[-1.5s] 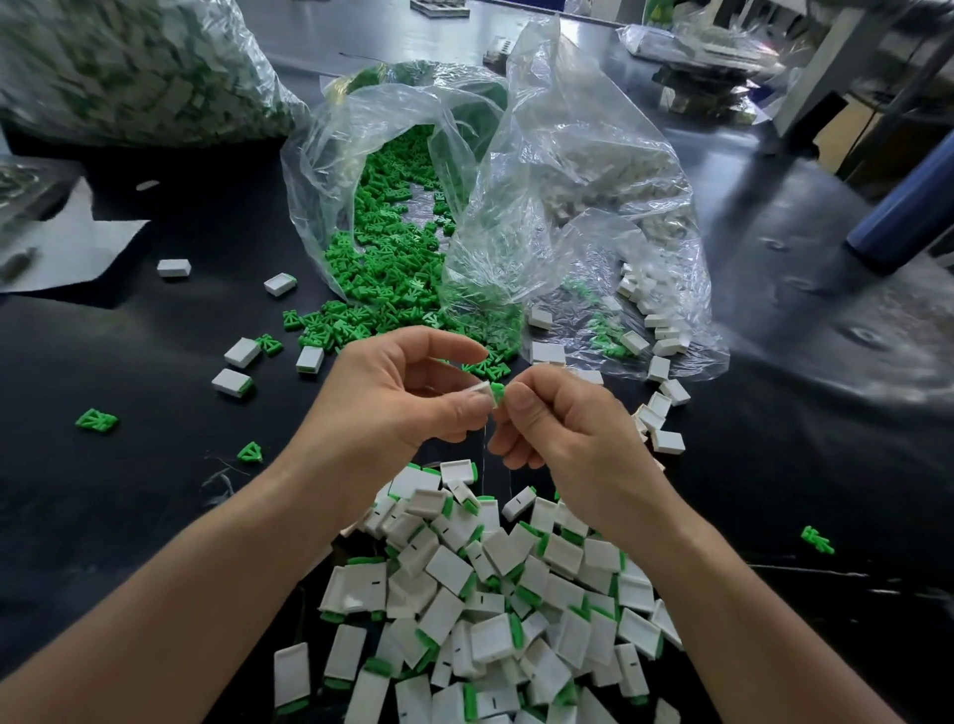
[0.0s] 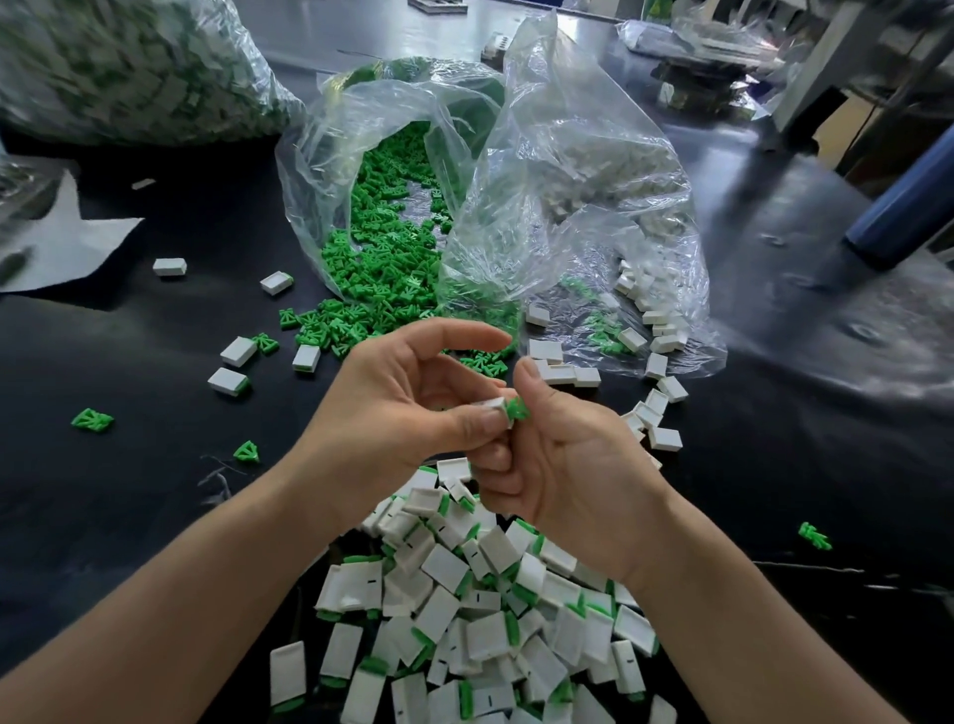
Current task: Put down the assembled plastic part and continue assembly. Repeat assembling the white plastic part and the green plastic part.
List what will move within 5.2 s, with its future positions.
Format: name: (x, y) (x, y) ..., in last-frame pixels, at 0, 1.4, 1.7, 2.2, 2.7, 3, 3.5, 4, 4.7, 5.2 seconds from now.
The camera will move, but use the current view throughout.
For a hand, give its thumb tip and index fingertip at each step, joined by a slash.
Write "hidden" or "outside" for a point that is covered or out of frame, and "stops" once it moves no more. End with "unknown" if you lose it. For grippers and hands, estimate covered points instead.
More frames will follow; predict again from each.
white plastic housing: hidden (593, 418) (593, 418) (593, 418) (593, 418) (596, 411) (543, 399) (453, 380) (457, 373) (465, 380)
left hand: (510, 433)/(518, 348) (503, 419)/(516, 353) (504, 413)/(519, 348) (503, 422)/(514, 336) (555, 458)/(555, 404) (488, 382)/(494, 354) (503, 397)/(499, 366) (457, 356)/(452, 327) (470, 385)/(465, 328) (476, 392)/(475, 340)
right hand: (514, 359)/(437, 410) (504, 375)/(453, 415) (504, 375)/(455, 407) (510, 361)/(457, 436) (569, 372)/(570, 375) (573, 400)/(575, 381) (469, 408)/(493, 377) (482, 401)/(442, 362) (502, 414)/(491, 393) (522, 365)/(519, 380)

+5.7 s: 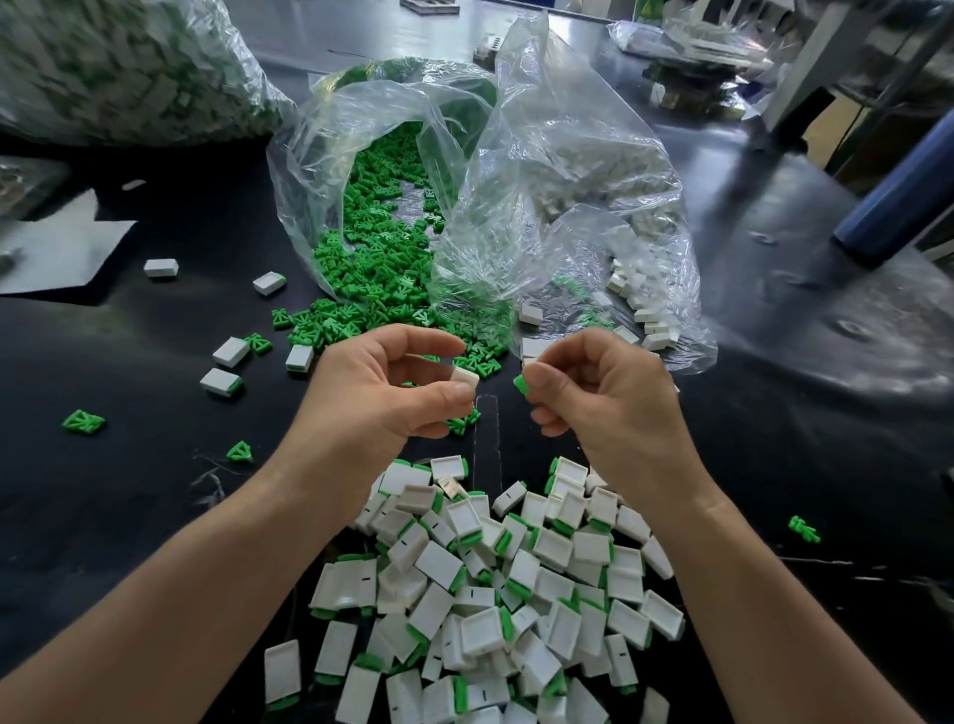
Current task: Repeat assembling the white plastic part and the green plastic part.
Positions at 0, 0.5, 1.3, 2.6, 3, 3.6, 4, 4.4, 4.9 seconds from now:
white plastic housing: (464, 381) (476, 396) (478, 411) (493, 399) (484, 406) (487, 420) hidden hidden hidden
green plastic clip: (522, 384) (492, 392) (491, 411) (502, 399) (499, 395) hidden hidden hidden hidden
left hand: (482, 394)/(474, 347) (493, 414)/(488, 364) (499, 431)/(501, 361) (506, 420)/(507, 341) (506, 407)/(502, 341) (488, 414)/(506, 351) (490, 418)/(509, 353) (488, 422)/(514, 357) (479, 430)/(514, 362)
right hand: (515, 366)/(529, 369) (490, 387)/(490, 378) (493, 402)/(506, 433) (504, 360)/(464, 430) (501, 363)/(448, 437) (496, 372)/(454, 454) (488, 376)/(443, 443) (489, 380)/(470, 441) (482, 384)/(437, 427)

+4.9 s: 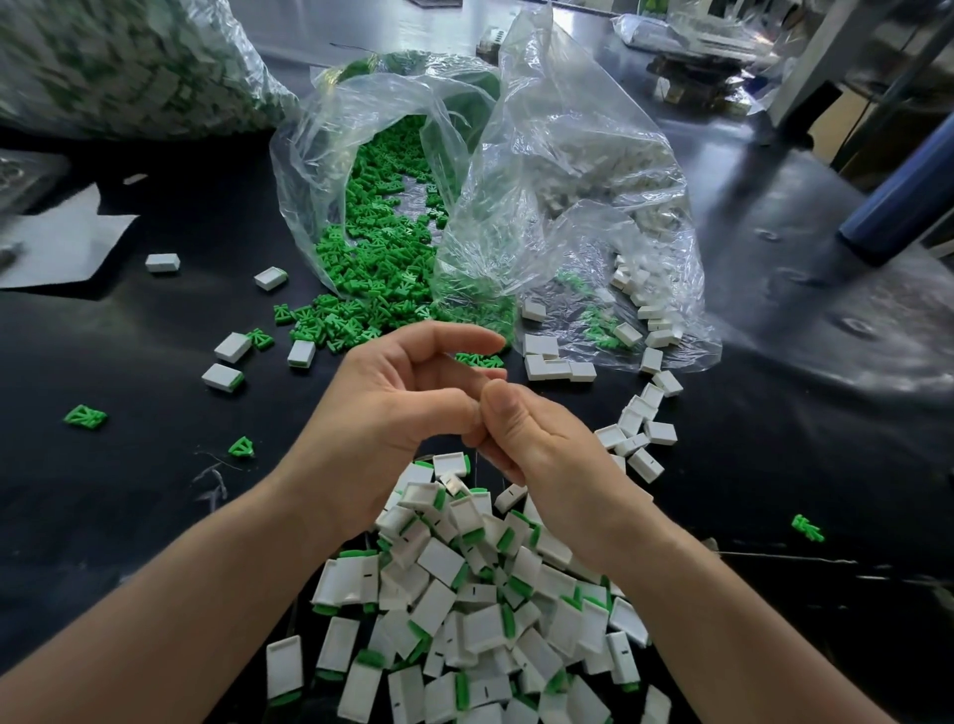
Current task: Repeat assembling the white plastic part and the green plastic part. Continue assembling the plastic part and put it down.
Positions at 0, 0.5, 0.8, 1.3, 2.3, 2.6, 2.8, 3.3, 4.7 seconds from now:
white plastic housing: (581, 372) (581, 372) (581, 372) (581, 372) (581, 372) (581, 372) (584, 383) (490, 400) (460, 370)
left hand: (481, 427)/(517, 359) (510, 421)/(510, 338) (496, 401)/(499, 335) (506, 407)/(500, 341) (554, 453)/(546, 412) (504, 405)/(509, 381) (486, 388)/(495, 367) (493, 392)/(488, 351) (473, 377)/(475, 334)
right hand: (485, 381)/(439, 423) (520, 347)/(456, 464) (509, 356)/(509, 397) (487, 397)/(488, 403) (592, 346)/(585, 347) (582, 370)/(579, 334) (578, 375)/(582, 364) (476, 399)/(473, 375) (512, 400)/(507, 365)

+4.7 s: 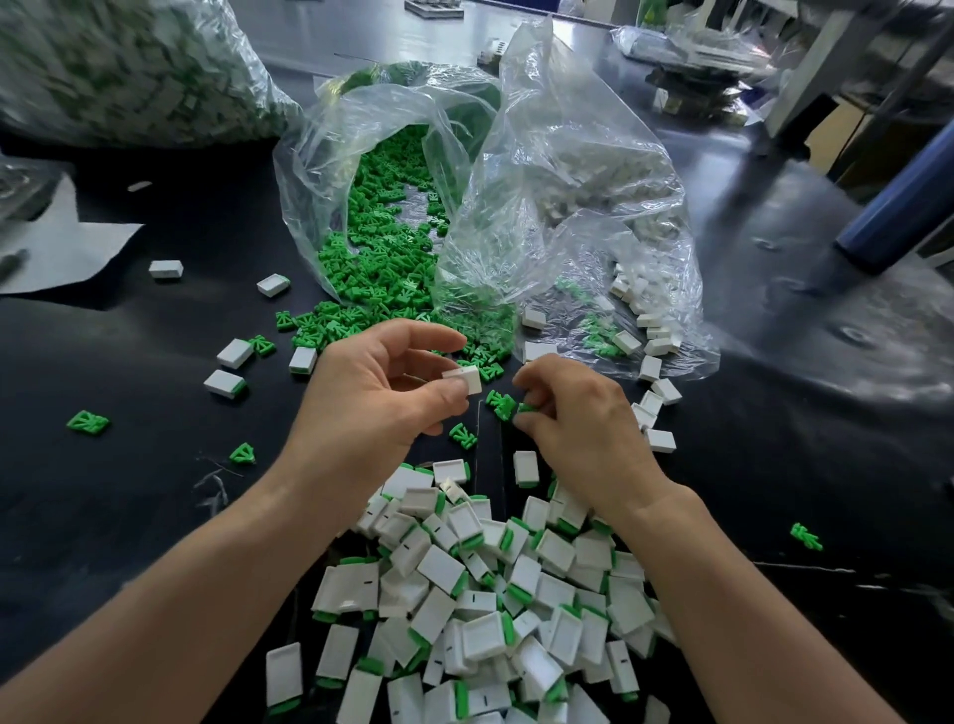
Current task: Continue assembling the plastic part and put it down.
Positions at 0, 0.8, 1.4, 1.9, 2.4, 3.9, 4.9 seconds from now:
white plastic housing: (464, 381) (473, 390) (470, 395) (481, 401) (488, 406) (486, 435) (484, 427)
green plastic clip: (526, 409) (527, 375) (503, 392) (512, 380) (501, 401) (496, 428) (497, 425)
left hand: (474, 385)/(476, 343) (486, 408)/(492, 377) (489, 396)/(503, 387) (500, 419)/(503, 371) (510, 419)/(505, 375) (496, 448)/(519, 381) (502, 448)/(509, 356)
right hand: (512, 407)/(508, 373) (521, 384)/(528, 375) (498, 396)/(496, 384) (508, 386)/(506, 377) (493, 409)/(491, 397) (486, 422)/(521, 444) (493, 407)/(518, 442)

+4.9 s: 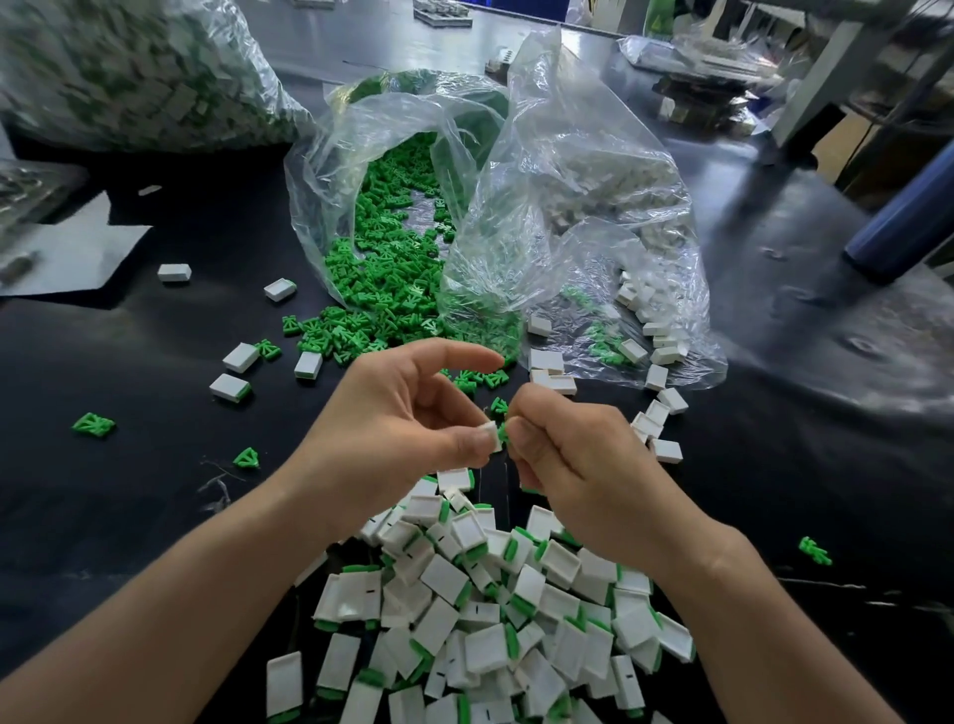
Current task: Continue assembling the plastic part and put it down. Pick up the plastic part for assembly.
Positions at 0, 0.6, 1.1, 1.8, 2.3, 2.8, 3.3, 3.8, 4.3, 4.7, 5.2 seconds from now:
white plastic housing: (489, 436) (500, 420) (500, 418) (501, 408) (496, 429) (499, 430) (501, 430) (503, 430) (502, 434) hidden hidden
green plastic clip: (502, 433) (518, 413) (514, 416) (519, 408) (504, 418) (505, 416) (505, 415) (506, 414) (514, 423) hidden hidden
white plastic housing: (562, 384) (562, 384) (562, 384) (562, 384) (562, 384) (562, 384) (562, 384) (562, 384) (562, 384) (562, 384) (568, 402)
left hand: (507, 457)/(515, 365) (513, 443)/(517, 352) (515, 441)/(518, 349) (513, 427)/(516, 341) (496, 427)/(518, 359) (497, 438)/(522, 371) (500, 441)/(531, 376) (514, 443)/(518, 361) (505, 441)/(524, 370) (498, 401)/(515, 366) (488, 398)/(498, 365)
right hand: (498, 415)/(523, 450) (519, 364)/(508, 445) (522, 375)/(478, 440) (526, 363)/(432, 419) (512, 376)/(447, 457) (495, 398)/(460, 459) (498, 402)/(485, 456) (515, 374)/(462, 460) (561, 342)/(530, 406) (582, 356)/(577, 367) (559, 396)/(564, 379)

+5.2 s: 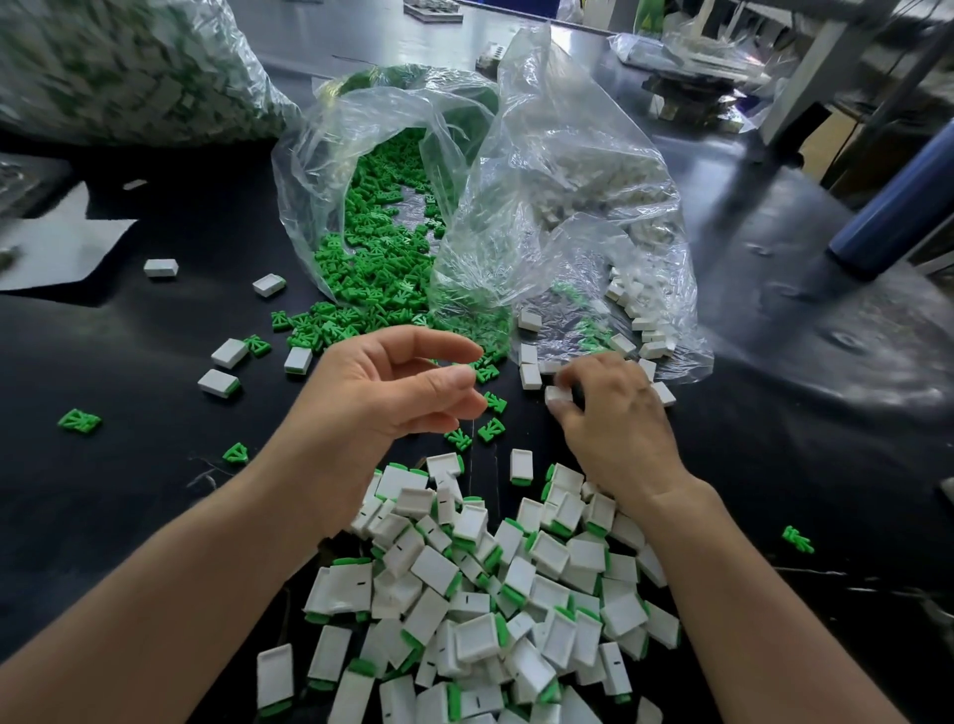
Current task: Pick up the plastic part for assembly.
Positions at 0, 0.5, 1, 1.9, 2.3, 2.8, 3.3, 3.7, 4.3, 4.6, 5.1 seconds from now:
white plastic housing: (558, 396) (514, 386) (473, 411) (474, 391) (474, 392) (475, 399) (479, 422) (486, 401) (491, 406) (491, 402) (479, 420)
green plastic clip: (490, 430) (490, 430) (490, 430) (510, 386) (499, 389) (491, 397) (487, 421) (497, 398) (500, 406) (502, 402) (486, 411)
left hand: (477, 390)/(487, 358) (483, 397)/(484, 360) (493, 422)/(488, 370) (481, 407)/(491, 384) (487, 413)/(496, 383) (489, 419)/(501, 388) (495, 437)/(501, 368) (493, 419)/(494, 346) (501, 422)/(497, 350) (498, 414)/(502, 349) (484, 417)/(502, 355)
right hand: (549, 390)/(555, 373) (504, 392)/(498, 370) (462, 426)/(470, 389) (504, 384)/(503, 377) (492, 391)/(495, 381) (486, 394)/(476, 415) (484, 414)/(499, 446) (498, 378)/(494, 440) (503, 370)/(464, 433) (505, 367)/(438, 432) (491, 377)/(450, 450)

